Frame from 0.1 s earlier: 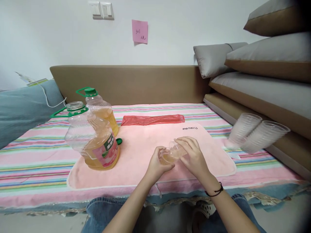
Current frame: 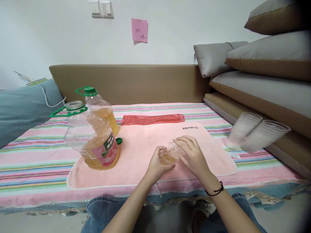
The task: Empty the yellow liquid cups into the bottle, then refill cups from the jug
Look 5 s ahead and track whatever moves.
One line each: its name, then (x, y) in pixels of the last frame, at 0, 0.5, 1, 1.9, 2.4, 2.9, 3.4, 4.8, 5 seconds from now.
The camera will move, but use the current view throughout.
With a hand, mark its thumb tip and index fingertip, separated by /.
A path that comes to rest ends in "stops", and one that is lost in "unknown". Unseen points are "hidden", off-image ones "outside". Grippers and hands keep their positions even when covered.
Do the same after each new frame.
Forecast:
clear plastic cup: (168, 157) (169, 159) (170, 158) (173, 157) (174, 158) (171, 154) (179, 148) (174, 146) (174, 146)
clear plastic cup: (177, 150) (178, 151) (183, 147) (183, 151) (183, 150) (196, 140) (240, 133) (252, 135) (252, 137)
left hand: (175, 166)/(166, 150) (177, 168)/(169, 152) (177, 166)/(168, 151) (181, 166)/(171, 150) (181, 167)/(172, 151) (177, 160)/(167, 146) (184, 153)/(173, 143) (180, 150)/(169, 141) (180, 150)/(169, 141)
right hand: (183, 151)/(172, 141) (180, 150)/(171, 146) (191, 146)/(179, 139) (186, 149)/(175, 146) (186, 149)/(175, 146) (193, 144)/(200, 132) (231, 135)/(240, 132) (245, 130)/(256, 129) (252, 132)/(250, 130)

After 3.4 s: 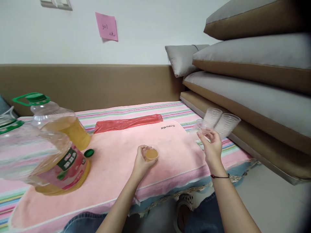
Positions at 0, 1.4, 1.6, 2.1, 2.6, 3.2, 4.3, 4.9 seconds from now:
clear plastic cup: (204, 131) (215, 131) (215, 132) (213, 131) (215, 132) (211, 133) (211, 127) (207, 130)
short stack of clear plastic cups: (203, 136) (203, 136) (203, 136) (203, 136) (203, 136) (203, 136) (196, 134) (194, 134)
left hand: (158, 158)/(147, 149) (154, 155)/(144, 147) (154, 155)/(144, 147) (154, 155)/(144, 146) (152, 155)/(143, 144) (153, 153)/(140, 138) (204, 140)/(202, 124) (203, 140)/(196, 123)
right hand: (198, 133)/(205, 129) (209, 127)/(218, 125) (214, 128)/(214, 126) (206, 128)/(217, 123) (207, 128)/(212, 126) (207, 129)/(212, 128) (216, 127)/(223, 124) (211, 131)/(215, 123)

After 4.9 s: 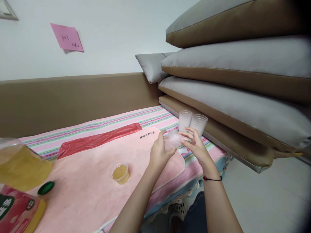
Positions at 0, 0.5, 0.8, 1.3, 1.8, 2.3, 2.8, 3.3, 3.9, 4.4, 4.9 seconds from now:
clear plastic cup: (121, 175) (121, 175) (121, 175) (121, 175) (121, 175) (124, 178) (111, 181) outside outside outside outside
short stack of clear plastic cups: (171, 141) (180, 135) (181, 135) (182, 141) (182, 141) (182, 141) (182, 141) hidden hidden hidden hidden
large juice bottle with pink label: (18, 210) (18, 210) (18, 210) (18, 210) (18, 210) (18, 210) (18, 210) outside outside outside outside
left hand: (176, 149)/(168, 132) (187, 141)/(176, 129) (188, 141)/(179, 131) (187, 137)/(174, 126) (104, 170)/(118, 162) (41, 215)/(44, 196) outside outside outside outside outside
right hand: (180, 140)/(185, 130) (224, 132)/(222, 130) (226, 131)/(223, 131) (222, 132)/(221, 132) (152, 155)/(151, 152) (113, 193)/(119, 171) (89, 199)/(101, 172) outside outside outside outside

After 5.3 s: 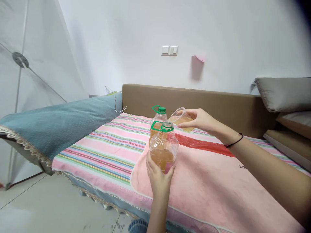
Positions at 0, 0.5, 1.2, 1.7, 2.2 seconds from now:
clear plastic cup: (183, 120) (182, 118) (181, 116) (180, 115) (179, 114)

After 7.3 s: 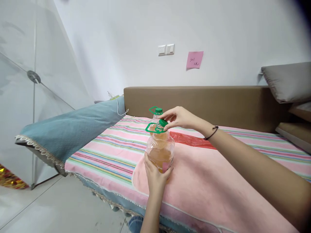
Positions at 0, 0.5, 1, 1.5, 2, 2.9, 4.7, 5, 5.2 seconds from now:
large juice bottle with pink label: (160, 150) (160, 150) (161, 150) (159, 148) (159, 148) (160, 152) (156, 146) (157, 144) (158, 143)
left hand: (170, 166)/(145, 150) (169, 166)/(144, 152) (170, 166)/(145, 151) (168, 165)/(144, 152) (169, 165)/(144, 151) (166, 168)/(142, 150) (167, 163)/(153, 149) unknown
right hand: (163, 129)/(158, 119) (156, 132)/(158, 127) (152, 126)/(159, 125) (150, 126)/(159, 125) (150, 124)/(160, 123) (173, 149)/(174, 140) (163, 180)/(165, 164) (190, 216)/(190, 223) (228, 209)/(246, 227)

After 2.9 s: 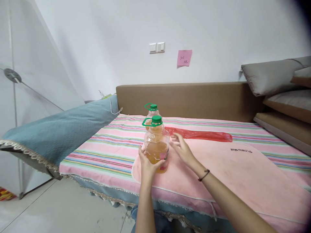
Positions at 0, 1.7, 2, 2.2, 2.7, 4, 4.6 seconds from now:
large juice bottle with pink label: (156, 146) (153, 141) (154, 139) stops
left hand: (163, 159)/(140, 145) (164, 155)/(150, 144) unknown
right hand: (169, 140)/(169, 133) (161, 171)/(162, 156) (186, 196)/(186, 201) (215, 185)/(230, 196) (251, 158)/(262, 173) (251, 154)/(254, 177) (252, 154)/(257, 178)

